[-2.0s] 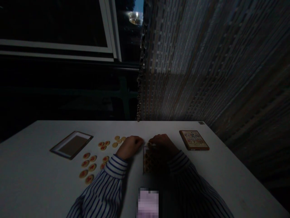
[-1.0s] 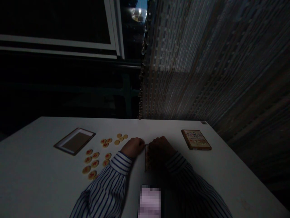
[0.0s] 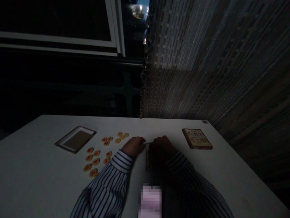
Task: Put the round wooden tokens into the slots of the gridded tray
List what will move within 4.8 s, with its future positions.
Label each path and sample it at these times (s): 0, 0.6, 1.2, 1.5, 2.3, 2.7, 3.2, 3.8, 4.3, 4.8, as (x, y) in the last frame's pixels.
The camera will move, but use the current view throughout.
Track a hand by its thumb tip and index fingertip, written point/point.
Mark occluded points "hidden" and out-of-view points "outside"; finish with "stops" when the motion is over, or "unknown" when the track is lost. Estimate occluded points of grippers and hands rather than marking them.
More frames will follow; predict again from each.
left hand: (144, 144)/(147, 142) (144, 144)/(146, 141) (144, 144)/(147, 142) (145, 144)/(147, 141) (143, 137)/(144, 135) (139, 136)/(140, 132) (114, 150)/(115, 143) (111, 161)/(115, 154) (110, 164)/(116, 155) (109, 165)/(114, 155)
right hand: (152, 148)/(153, 149) (152, 147)/(153, 148) (151, 147)/(153, 148) (151, 148)/(153, 148) (159, 140)/(160, 142) (160, 138)/(161, 139) (153, 143)/(152, 142) (128, 166)/(126, 161) (121, 169)/(122, 169) unknown

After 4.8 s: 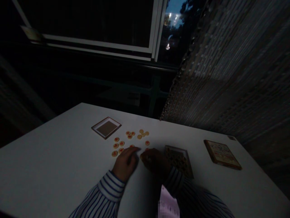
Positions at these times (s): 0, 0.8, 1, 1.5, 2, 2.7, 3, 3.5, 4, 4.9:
left hand: (134, 156)/(139, 149) (141, 159)/(142, 152) (142, 159)/(143, 153) (140, 159)/(141, 155) (141, 160)/(140, 154) (133, 141)/(135, 133) (133, 141)/(135, 134) (134, 141)/(136, 134) (137, 140)/(137, 135) (136, 139)/(137, 135)

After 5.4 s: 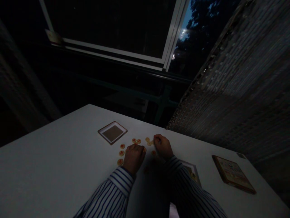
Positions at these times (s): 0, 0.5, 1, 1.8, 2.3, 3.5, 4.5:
round wooden token with black character: (150, 144) (150, 144) (149, 144) (148, 143) (146, 144) (148, 148) (172, 160)
left hand: (145, 151)/(144, 150) (145, 151)/(144, 152) (145, 151)/(144, 150) (145, 150)/(145, 142) (146, 149)/(145, 143) (149, 151)/(148, 145) (175, 163)/(171, 156)
right hand: (156, 139)/(154, 137) (152, 143)/(151, 142) (149, 146)/(148, 144) (149, 141)/(148, 141) (148, 143)/(146, 143) (166, 143)/(163, 142) (185, 157)/(180, 154)

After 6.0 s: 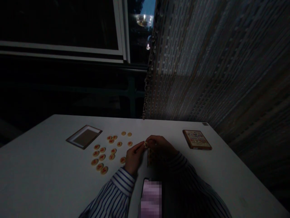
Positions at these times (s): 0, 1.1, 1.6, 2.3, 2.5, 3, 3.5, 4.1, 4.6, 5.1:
round wooden token with black character: (146, 145) (151, 140) (155, 140) hidden hidden hidden hidden hidden hidden hidden
left hand: (145, 146)/(145, 142) (143, 145)/(144, 143) (147, 149)/(147, 146) stops
right hand: (148, 145)/(146, 143) (151, 144)/(150, 138) (156, 143)/(155, 139) (156, 146)/(158, 145) (156, 146)/(158, 145) (156, 147)/(158, 146) stops

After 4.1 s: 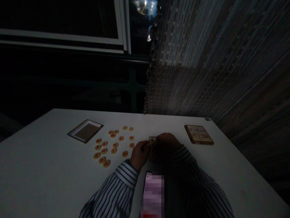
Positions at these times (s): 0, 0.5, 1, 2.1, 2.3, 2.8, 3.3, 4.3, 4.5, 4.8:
round wooden token with black character: (131, 128) (131, 128) (131, 128) (131, 128) (131, 128) hidden hidden hidden (133, 120) (133, 121)
left hand: (149, 146)/(149, 142) (149, 146)/(150, 142) (148, 146)/(149, 142) (149, 146)/(150, 142) (149, 145)/(149, 141) (137, 128)/(136, 125) (133, 129)/(134, 128) (134, 122)/(134, 121) (133, 120)/(133, 119) (133, 120)/(134, 119)
right hand: (158, 143)/(161, 142) (158, 143)/(160, 142) (158, 143)/(160, 142) (162, 132)/(163, 133) (160, 132)/(161, 134) (156, 129)/(155, 129) (155, 130)/(153, 130) stops

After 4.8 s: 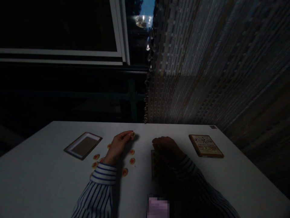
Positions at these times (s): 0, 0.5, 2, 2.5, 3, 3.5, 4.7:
round wooden token with black character: (133, 134) (136, 135) (149, 140) (151, 141) stops
left hand: (132, 133)/(134, 132) (134, 134)/(136, 131) (149, 144)/(150, 137) (150, 144)/(151, 138) (150, 141)/(150, 138) (150, 142)/(152, 139) (151, 144)/(151, 141)
right hand: (155, 144)/(154, 144) (155, 144)/(154, 143) (154, 144)/(151, 138) (155, 144)/(152, 140) stops

